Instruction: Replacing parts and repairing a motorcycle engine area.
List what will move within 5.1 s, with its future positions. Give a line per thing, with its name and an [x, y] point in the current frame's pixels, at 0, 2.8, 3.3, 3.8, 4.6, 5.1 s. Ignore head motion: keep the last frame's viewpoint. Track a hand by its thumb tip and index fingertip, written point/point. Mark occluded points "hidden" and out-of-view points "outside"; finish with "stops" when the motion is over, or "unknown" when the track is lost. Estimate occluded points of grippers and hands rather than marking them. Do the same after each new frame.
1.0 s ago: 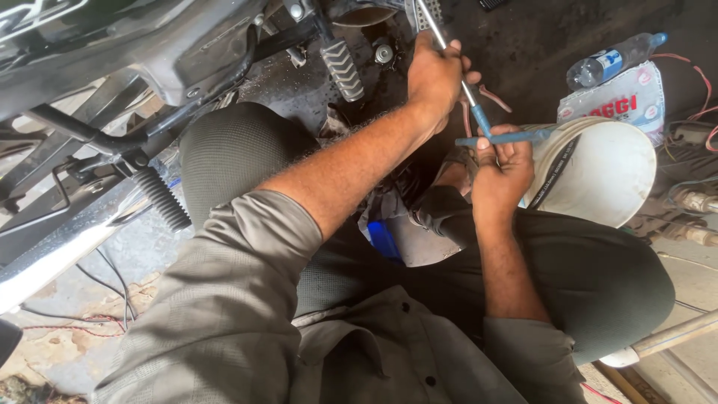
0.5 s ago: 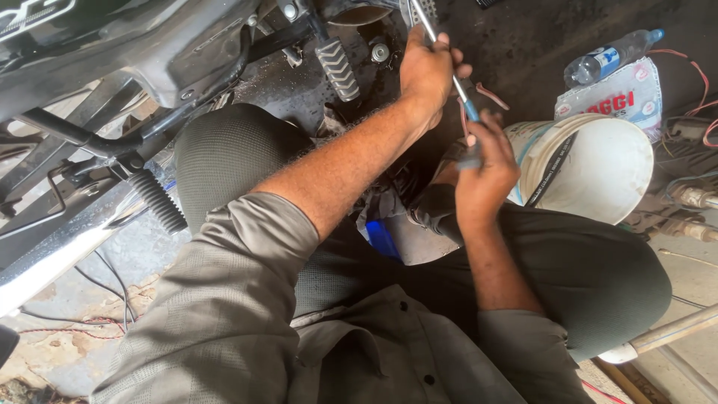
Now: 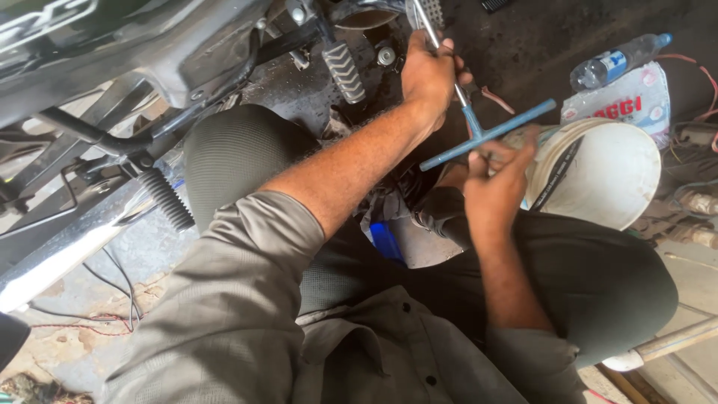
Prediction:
T-handle socket wrench with blue handle: [460, 92] [437, 65] [430, 72] [459, 69] [460, 80] [419, 82]
right hand: [480, 147]/[509, 131] [460, 136]/[459, 125] [446, 133]/[446, 114] [474, 134]/[478, 118] [483, 48]/[470, 41] [453, 54]/[448, 46]

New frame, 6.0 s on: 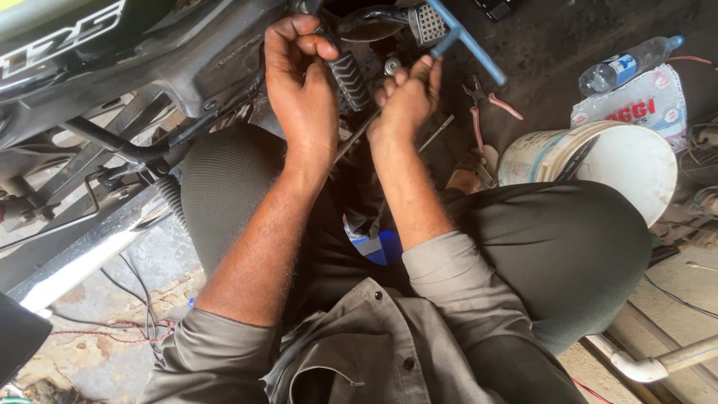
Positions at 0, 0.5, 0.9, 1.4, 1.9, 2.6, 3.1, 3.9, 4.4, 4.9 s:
T-handle socket wrench with blue handle: [402, 85] [412, 99] [479, 110] [480, 107] [474, 133] [471, 178] [486, 78] [448, 70] [445, 74] [442, 82]
left hand: [318, 68]/[312, 25] [374, 34]/[376, 30] outside outside outside outside outside outside [445, 51]/[447, 49] [440, 46]/[438, 49]
right hand: [423, 58]/[432, 43] [441, 64]/[437, 49] [508, 94]/[490, 80] [507, 94]/[485, 89] [507, 119]/[511, 98] [480, 196]/[500, 191] [551, 132]/[551, 126] [479, 127]/[476, 118] [489, 119]/[473, 121] [495, 138]/[508, 134]

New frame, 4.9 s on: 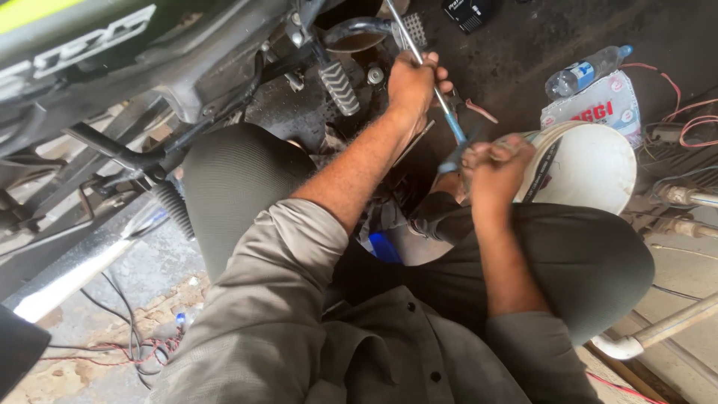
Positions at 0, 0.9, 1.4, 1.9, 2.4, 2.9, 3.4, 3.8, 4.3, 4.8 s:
T-handle socket wrench with blue handle: [435, 90] [446, 92] [448, 88] [471, 91] [478, 81] [478, 81] [476, 82] [477, 81] [471, 83] [479, 81]
left hand: [433, 56]/[431, 58] [438, 51]/[435, 55] [437, 42]/[435, 46] [472, 48]/[466, 44] [463, 30]/[462, 21] [475, 40]/[475, 39] [474, 38]/[473, 41] [471, 38]/[470, 38] [471, 39]/[470, 42] [474, 35]/[473, 37]
right hand: [486, 142]/[497, 139] [472, 152]/[501, 138] [463, 154]/[499, 128] [494, 144]/[493, 140] [500, 135]/[510, 121] [494, 143]/[570, 129] [543, 132]/[503, 149] [515, 129]/[523, 127] [503, 131]/[477, 139] [520, 117]/[481, 138]

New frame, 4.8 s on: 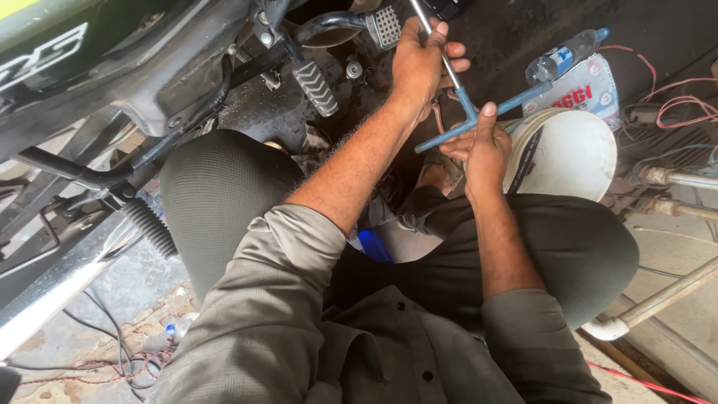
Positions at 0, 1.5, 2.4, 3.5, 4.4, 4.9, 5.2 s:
T-handle socket wrench with blue handle: [451, 72] [440, 67] [445, 68] [435, 62] [442, 58] [443, 59] [434, 62]
left hand: [442, 26]/[442, 28] [512, 138]/[477, 43] [514, 103]/[497, 105] [511, 123]/[512, 108] [522, 101]/[504, 101] [529, 99]/[491, 106] [518, 127]/[491, 122]
right hand: [494, 106]/[458, 129] [468, 101]/[460, 87] [491, 101]/[463, 91] [451, 103]/[456, 88] [455, 97]/[454, 86] [509, 88]/[462, 82] [489, 104]/[456, 91]

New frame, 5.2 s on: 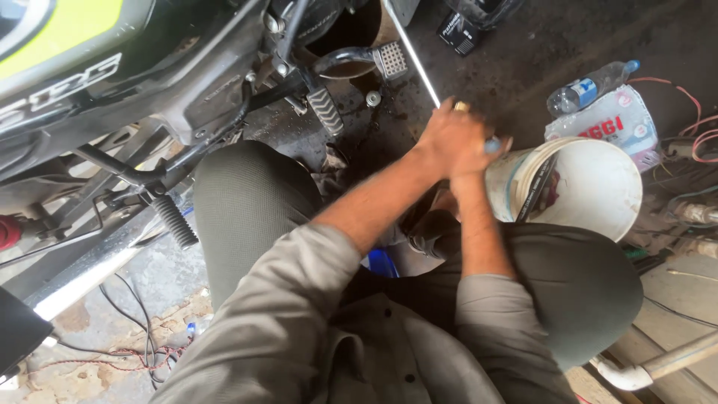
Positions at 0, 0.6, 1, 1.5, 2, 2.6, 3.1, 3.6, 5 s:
T-handle socket wrench with blue handle: [427, 85] [406, 96] [408, 92] [397, 92] [415, 103] [407, 93] [410, 99] [413, 99] [419, 101]
left hand: [505, 150]/[482, 144] [477, 165]/[467, 136] [477, 163]/[476, 130] [484, 142]/[461, 114] [444, 154]/[424, 152] [418, 91]/[392, 97] [418, 98]/[421, 100] [419, 93]/[420, 105] [440, 121]/[419, 153]
right hand: [482, 126]/[451, 113] [423, 138]/[432, 119] [428, 128]/[436, 114] [454, 123]/[426, 110] [495, 113]/[460, 121] [439, 133]/[459, 116] [456, 143]/[468, 124] [457, 134]/[429, 160] [486, 118]/[452, 124]

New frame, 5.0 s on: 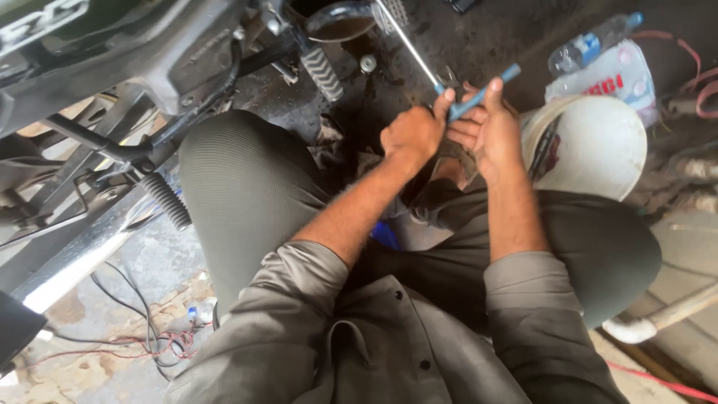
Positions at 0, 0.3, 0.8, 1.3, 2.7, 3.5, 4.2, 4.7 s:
T-handle socket wrench with blue handle: [426, 70] [433, 73] [423, 85] [435, 85] [425, 72] [449, 59] [446, 57] [451, 53]
left hand: [450, 90]/[427, 126] [453, 88]/[434, 137] [447, 98]/[434, 145] [435, 163]/[412, 101] [484, 136]/[483, 101] [508, 121]/[503, 85] [509, 107]/[515, 82] [507, 107]/[519, 82]
right hand: [500, 84]/[462, 93] [503, 89]/[532, 59] [444, 106]/[451, 111] [446, 100]/[452, 81] [445, 111]/[453, 109] [456, 100]/[466, 91] [465, 100]/[467, 80] [477, 96]/[470, 79]

